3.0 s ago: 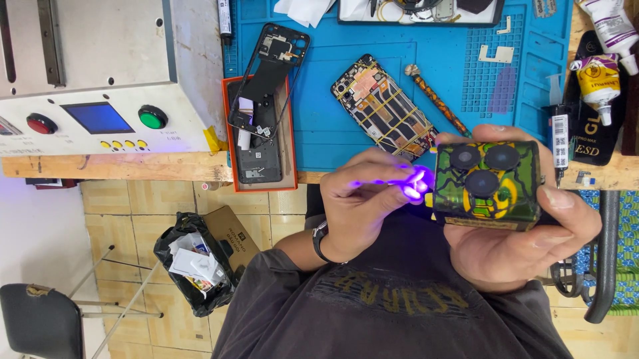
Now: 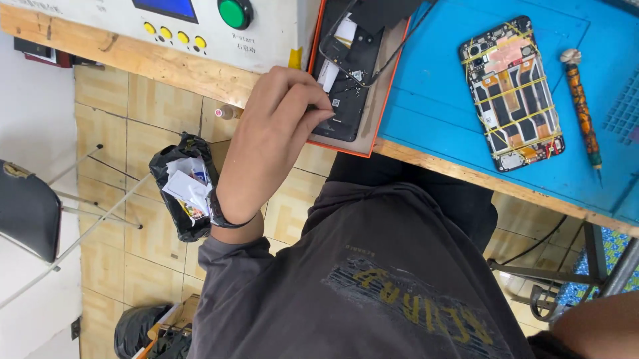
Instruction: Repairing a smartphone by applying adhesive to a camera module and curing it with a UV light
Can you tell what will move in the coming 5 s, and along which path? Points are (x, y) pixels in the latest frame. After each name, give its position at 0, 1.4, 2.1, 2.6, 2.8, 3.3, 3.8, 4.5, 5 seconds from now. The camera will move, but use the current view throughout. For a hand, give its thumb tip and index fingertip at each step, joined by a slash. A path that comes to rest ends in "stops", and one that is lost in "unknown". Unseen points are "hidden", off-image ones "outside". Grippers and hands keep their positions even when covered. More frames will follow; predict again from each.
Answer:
tiny camera module part: hidden (506, 247) (507, 252) (468, 210) (458, 188) (490, 247) (485, 220) (502, 251) (489, 238)
opened smartphone with yellow rubber bands: (511, 95) (511, 95) (511, 95) (511, 95) (494, 97) (502, 130) (468, 174) (478, 213) (479, 183)
left hand: (327, 108)/(324, 105) (499, 256)/(516, 242) (498, 259)/(517, 252) (457, 220)/(463, 207) (447, 194)/(450, 185) (476, 253)/(478, 241) (477, 221)/(476, 213) (494, 247)/(497, 237) (480, 239)/(475, 228)

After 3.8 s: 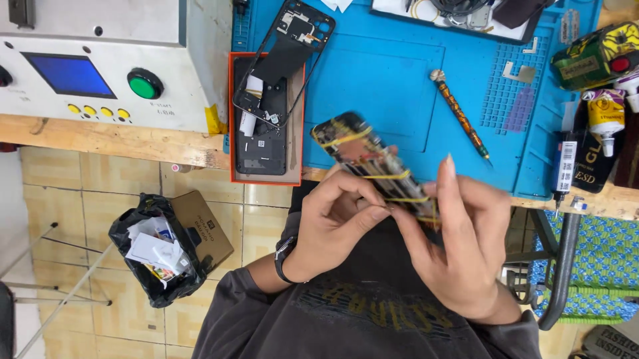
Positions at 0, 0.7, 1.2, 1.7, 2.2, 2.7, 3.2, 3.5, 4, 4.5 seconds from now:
tiny camera module part: (387, 209) (400, 232) (392, 224) (403, 254) (376, 213) (363, 222) (379, 202) (386, 194) (385, 184) (385, 181)
opened smartphone with yellow rubber bands: (379, 175) (388, 205) (388, 180) (407, 176) (406, 116) (389, 115) (389, 110) stops
left hand: (382, 211)/(379, 205) (394, 230)/(392, 221) (386, 227)/(379, 217) (395, 255)/(391, 242) (367, 217)/(366, 209) (350, 226)/(352, 217) (368, 208)/(362, 198) (379, 207)/(373, 192) (376, 199)/(379, 183) (373, 193)/(379, 180)
right hand: (401, 204)/(449, 165) (414, 244)/(455, 215) (418, 202)/(438, 172) (424, 197)/(405, 164) (432, 145)/(456, 104) (413, 131)/(425, 100) (393, 206)/(388, 197) (395, 186)/(392, 188) (393, 183)/(392, 180) (392, 185)/(393, 177)

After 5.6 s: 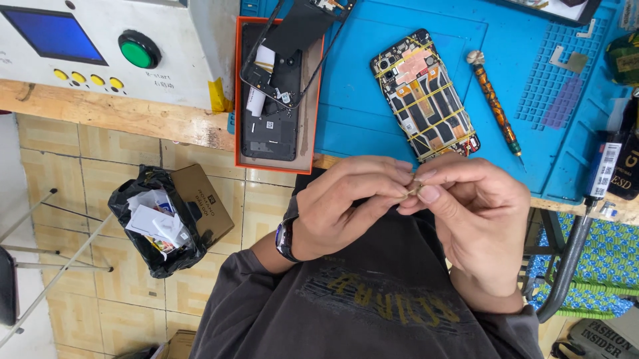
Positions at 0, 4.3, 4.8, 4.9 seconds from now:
left hand: (395, 202)/(400, 186) (405, 192)/(412, 173) stops

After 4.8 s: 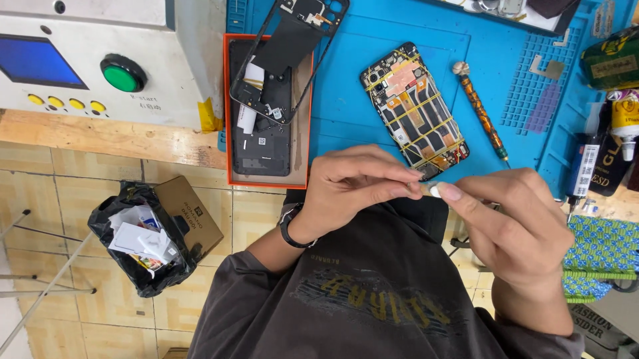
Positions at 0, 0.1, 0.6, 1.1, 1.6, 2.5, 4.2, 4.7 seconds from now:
tiny camera module part: (422, 185) (422, 184) (410, 173) (409, 173) (410, 172) (406, 172) (411, 180) (417, 191)
orange-handled tool with white tip: (489, 202) (489, 204) (494, 189) (498, 190) (504, 193) (500, 204) hidden hidden
left hand: (406, 194)/(414, 175) (404, 193)/(413, 175) (400, 176)/(410, 160) (401, 175)/(413, 162) (401, 178)/(412, 160) (405, 176)/(412, 162) (408, 175)/(407, 153) (407, 185)/(408, 171)
right hand: (461, 195)/(446, 193) (453, 199)/(443, 196) (427, 185)/(464, 210) (427, 182)/(426, 180) (441, 179)/(422, 177) (447, 196)/(426, 177) unknown

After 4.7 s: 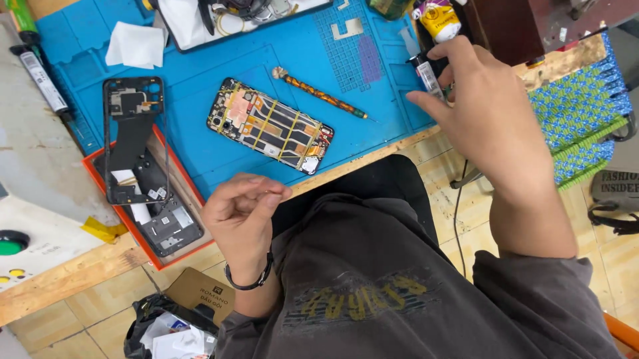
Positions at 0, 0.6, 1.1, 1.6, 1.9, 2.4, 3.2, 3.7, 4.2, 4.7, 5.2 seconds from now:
tiny camera module part: (284, 192) (254, 207) (242, 206) (242, 216) (249, 217) (250, 212) (244, 212) (239, 212) (238, 211) (238, 213) (232, 215)
adhesive syringe with blue label: (427, 76) (414, 128) (328, 146) (314, 159) (300, 170) (287, 176) (283, 181) (267, 183) (256, 185) (264, 183) (244, 188)
left hand: (275, 193)/(261, 183) (256, 223)/(246, 208) (245, 215)/(231, 204) (244, 223)/(230, 207) (249, 224)/(239, 204) (254, 218)/(240, 202) (247, 217)/(237, 202) (244, 219)/(233, 202) (244, 219)/(231, 200) (244, 218)/(231, 202) (236, 219)/(225, 205)
right hand: (413, 98)/(435, 56) (399, 115)/(375, 88) (324, 167)/(318, 146) (316, 174)/(310, 149) (305, 185)/(302, 163) (293, 193)/(299, 166) (300, 195)/(301, 165) (291, 193)/(297, 167) (286, 193)/(293, 166) (305, 191)/(299, 165) (296, 192)/(292, 163)

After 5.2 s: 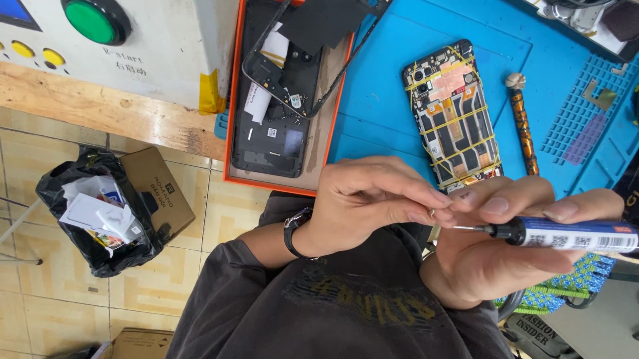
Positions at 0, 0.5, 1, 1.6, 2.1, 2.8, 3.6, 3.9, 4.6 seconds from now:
tiny camera module part: (432, 212) (432, 214) (436, 222) (429, 227) (429, 232) (434, 231) stops
adhesive syringe with blue label: (574, 235) (631, 205) (625, 176) (585, 180) stops
craft knife with orange patterned handle: (523, 132) (523, 132) (523, 132) (557, 148) (560, 242) (560, 251) (562, 252) stops
left hand: (429, 219)/(437, 198) (431, 213)/(438, 206) (436, 225)/(442, 213) (428, 233)/(436, 215) (430, 240)/(432, 222) (433, 243)/(434, 220) (429, 238)/(433, 217) stops
right hand: (558, 258)/(552, 214) (592, 224)/(603, 214) (545, 191)/(582, 170) (563, 186)/(579, 178) (496, 238)/(512, 229) (492, 248)/(508, 234) (499, 253)/(515, 236) (503, 256)/(518, 234) (510, 255)/(520, 232)

